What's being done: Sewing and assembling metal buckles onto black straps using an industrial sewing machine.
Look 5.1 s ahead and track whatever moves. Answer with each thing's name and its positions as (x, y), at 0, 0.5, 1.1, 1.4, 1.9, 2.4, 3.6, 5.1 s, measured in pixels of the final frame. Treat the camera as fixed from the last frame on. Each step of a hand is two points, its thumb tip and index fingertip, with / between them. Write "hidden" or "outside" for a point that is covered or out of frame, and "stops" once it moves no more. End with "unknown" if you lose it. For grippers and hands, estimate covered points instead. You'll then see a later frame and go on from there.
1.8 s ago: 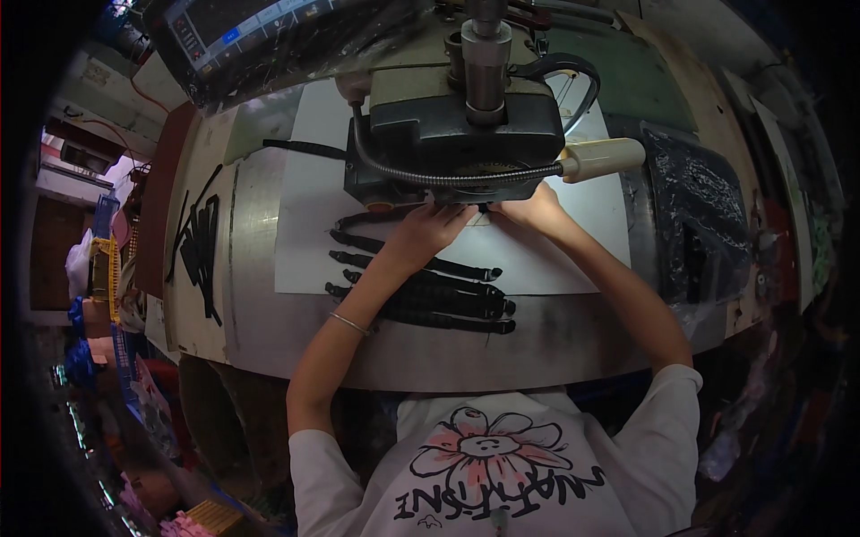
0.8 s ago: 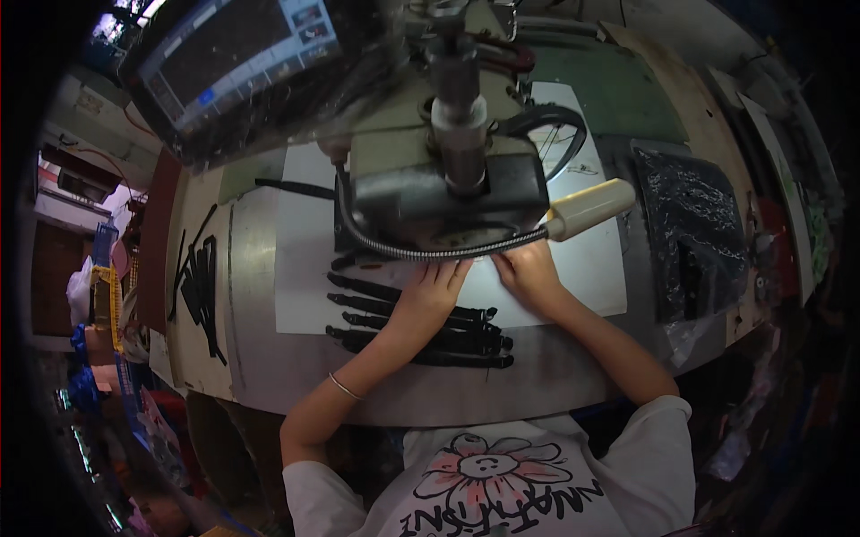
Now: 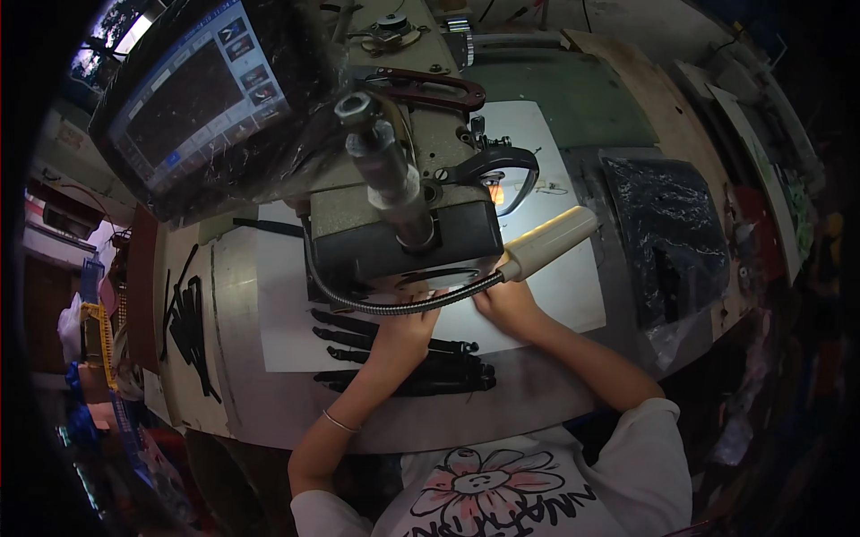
black strap with buckles: hidden hidden (396, 323) (393, 334) (383, 332) (409, 337) stops
black strap: (275, 227) (275, 227) (275, 227) (275, 227) (258, 239) (360, 308) (363, 310) (372, 310)
small black metal buckle: hidden hidden hidden hidden hidden hidden (473, 326) (461, 301)
left hand: (417, 322)/(443, 287) (423, 303)/(426, 283) (419, 321)/(413, 310) (370, 316)/(362, 307) (300, 234)/(297, 228) (413, 312)/(400, 300) (431, 322)/(426, 307) (448, 304)/(440, 295)
right hand: (470, 286)/(470, 277) (464, 279)/(463, 270) (461, 318)/(459, 312) (464, 332)/(455, 328) (453, 321)/(449, 315) (484, 209)/(485, 201) (480, 330)/(480, 328) (470, 304)/(466, 299)

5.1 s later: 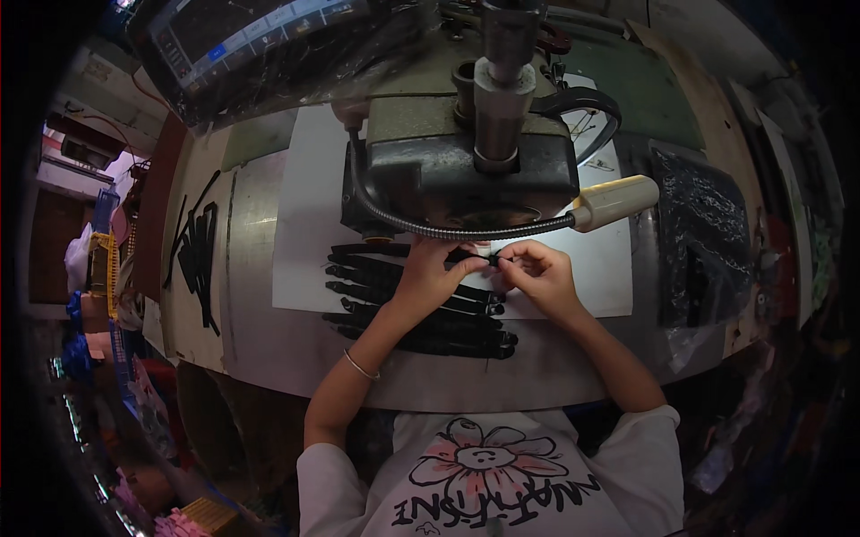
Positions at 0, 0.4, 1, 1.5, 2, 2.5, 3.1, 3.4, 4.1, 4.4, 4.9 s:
black strap: (403, 250) (401, 251) (391, 239) (395, 236) (399, 237) (395, 247) (397, 245) (399, 246) (409, 234) stops
small black metal buckle: (493, 259) (504, 269) (492, 229) (489, 226) (489, 228) (490, 228) (491, 228) hidden hidden hidden hidden
left hand: (479, 260)/(472, 249) (481, 274)/(476, 263) (454, 238)/(464, 224) (453, 239)/(473, 223) (459, 243)/(474, 228) (456, 240)/(473, 227) (451, 244)/(477, 227) (453, 249)/(472, 231) (445, 257)/(480, 235) stops
right hand: (503, 264)/(498, 258) (497, 273)/(495, 266) (495, 225)/(497, 218) (490, 219)/(496, 231) (499, 229)/(508, 219) (501, 234)/(494, 220) (505, 237)/(495, 223) (508, 238)/(506, 235) (510, 236)/(507, 233) (502, 236)/(494, 227) (505, 234)/(498, 222)

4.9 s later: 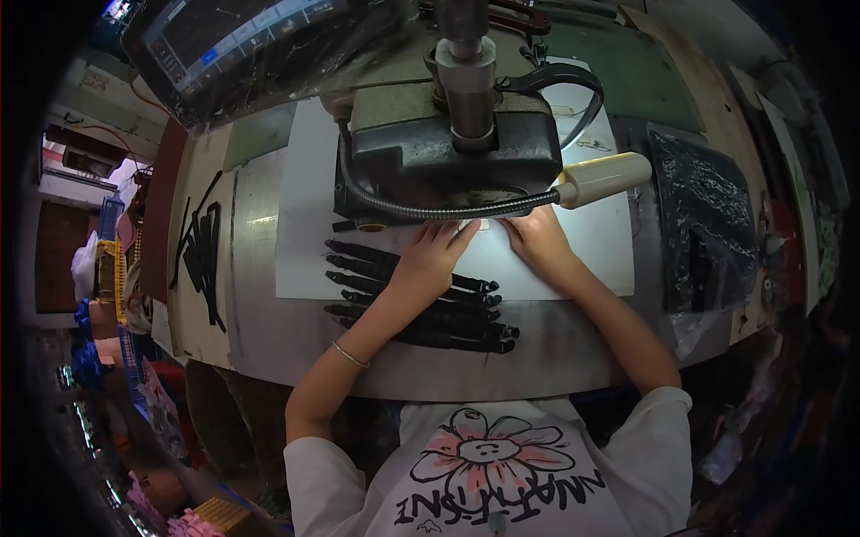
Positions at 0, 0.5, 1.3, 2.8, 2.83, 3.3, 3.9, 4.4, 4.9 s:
black strap: (400, 222) (402, 222) (400, 249) (444, 263) (451, 264) (426, 254) (425, 253) (428, 255) (436, 256)
small black metal buckle: hidden hidden hidden hidden hidden (514, 245) (500, 256) (491, 270) (530, 290)
left hand: (443, 253)/(474, 222) (446, 252)/(475, 225) (455, 291)/(476, 304) (434, 265)/(433, 254) (443, 267)/(444, 256) (501, 244)/(503, 256) (482, 272)/(491, 258) (467, 279)/(474, 272) (499, 290)/(505, 273)
right hand: (503, 221)/(496, 209) (499, 221)/(497, 207) (450, 280)/(457, 273) (531, 153)/(528, 154) (531, 161)/(526, 164) (526, 238)/(512, 238) (510, 252)/(494, 246) (504, 264)/(490, 258) (534, 293)/(532, 289)

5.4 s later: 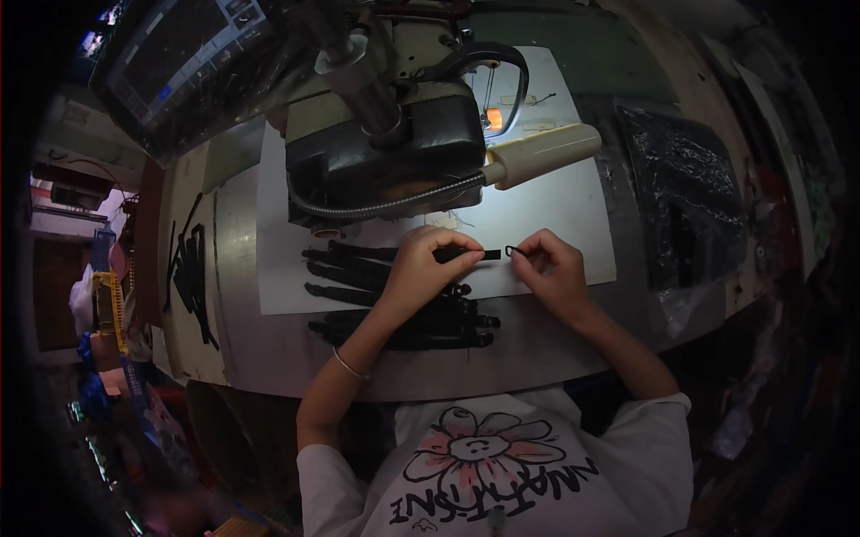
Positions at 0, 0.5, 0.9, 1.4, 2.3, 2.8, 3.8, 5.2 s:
black strap: (400, 254) (394, 252) (387, 248) (381, 245) (373, 243) (368, 228) (336, 234) hidden
small black metal buckle: (512, 251) (491, 246) (477, 235) (475, 239) (458, 238) (459, 208) hidden hidden
left hand: (479, 260)/(473, 255) (473, 252)/(466, 253) (466, 244)/(459, 241) (462, 250)/(453, 240) (444, 253)/(442, 235) (422, 224)/(431, 209) (428, 223)/(438, 209) (421, 248)/(440, 214)
right hand: (511, 258)/(518, 257) (492, 256)/(502, 257) (477, 248)/(487, 249) (480, 248)/(481, 242) (463, 237)/(464, 235) (461, 203)/(475, 206) (462, 210)/(468, 201) (468, 220)/(477, 209)

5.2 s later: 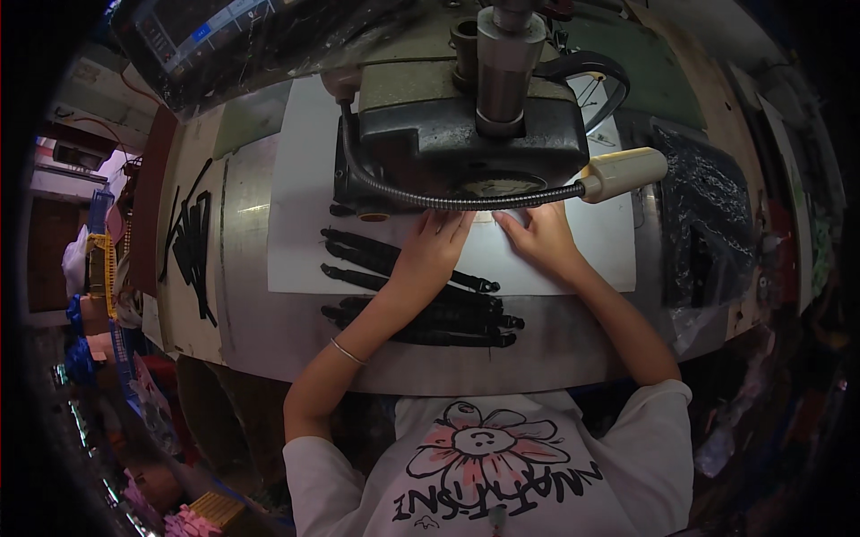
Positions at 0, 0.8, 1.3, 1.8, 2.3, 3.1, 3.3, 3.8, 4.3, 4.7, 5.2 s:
black strap: hidden hidden (387, 207) (440, 235) (428, 264) (417, 256) stops
small black metal buckle: hidden hidden hidden (484, 230) (508, 283) stops
bunch of black straps: (191, 242) (191, 242) (191, 242) (191, 242) (191, 242) (191, 242) (191, 242) (191, 242) (212, 252) (215, 251) (292, 242)
left hand: (448, 240)/(474, 208) (444, 242)/(472, 208) (461, 227)/(468, 212) (464, 240)/(457, 230) (410, 261)/(402, 250) (223, 237)/(180, 241) (221, 238)/(194, 236) (253, 223)/(233, 217) (237, 191)/(203, 200) (222, 204)/(211, 203) (342, 179)/(321, 167)
right hand: (499, 217)/(508, 207) (502, 217)/(505, 198) (499, 211)/(505, 203) (491, 229)/(492, 228) (518, 147)/(514, 139) (598, 218)/(601, 194) (622, 231)/(624, 210) (597, 233)/(597, 224) (590, 236)/(590, 224) (589, 235)/(590, 222) (598, 231)/(596, 224)

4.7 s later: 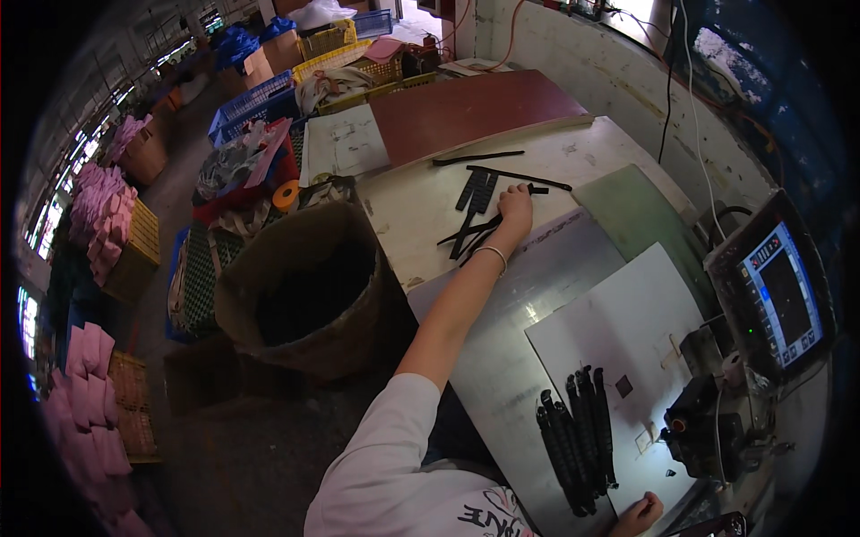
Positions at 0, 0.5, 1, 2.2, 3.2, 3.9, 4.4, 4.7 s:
bunch of black straps: (492, 223) (569, 326) (579, 338) stops
plain black strap: (462, 231) (462, 231) (474, 190) (608, 370) (589, 389) (595, 334) (610, 329) (612, 328)
left hand: (522, 206)/(515, 190) (610, 330)/(609, 307) (468, 196)/(466, 192) (596, 373)/(601, 371) (549, 367)/(545, 366) (546, 317)/(544, 312) (558, 321)/(555, 307) (555, 328)/(554, 320)
right hand: (646, 499)/(651, 493) (644, 501)/(647, 497) (644, 502)/(647, 499) (589, 418)/(583, 416) (614, 394)/(594, 406) (615, 324)/(618, 333) (626, 328)/(626, 328) (633, 334)/(632, 332)

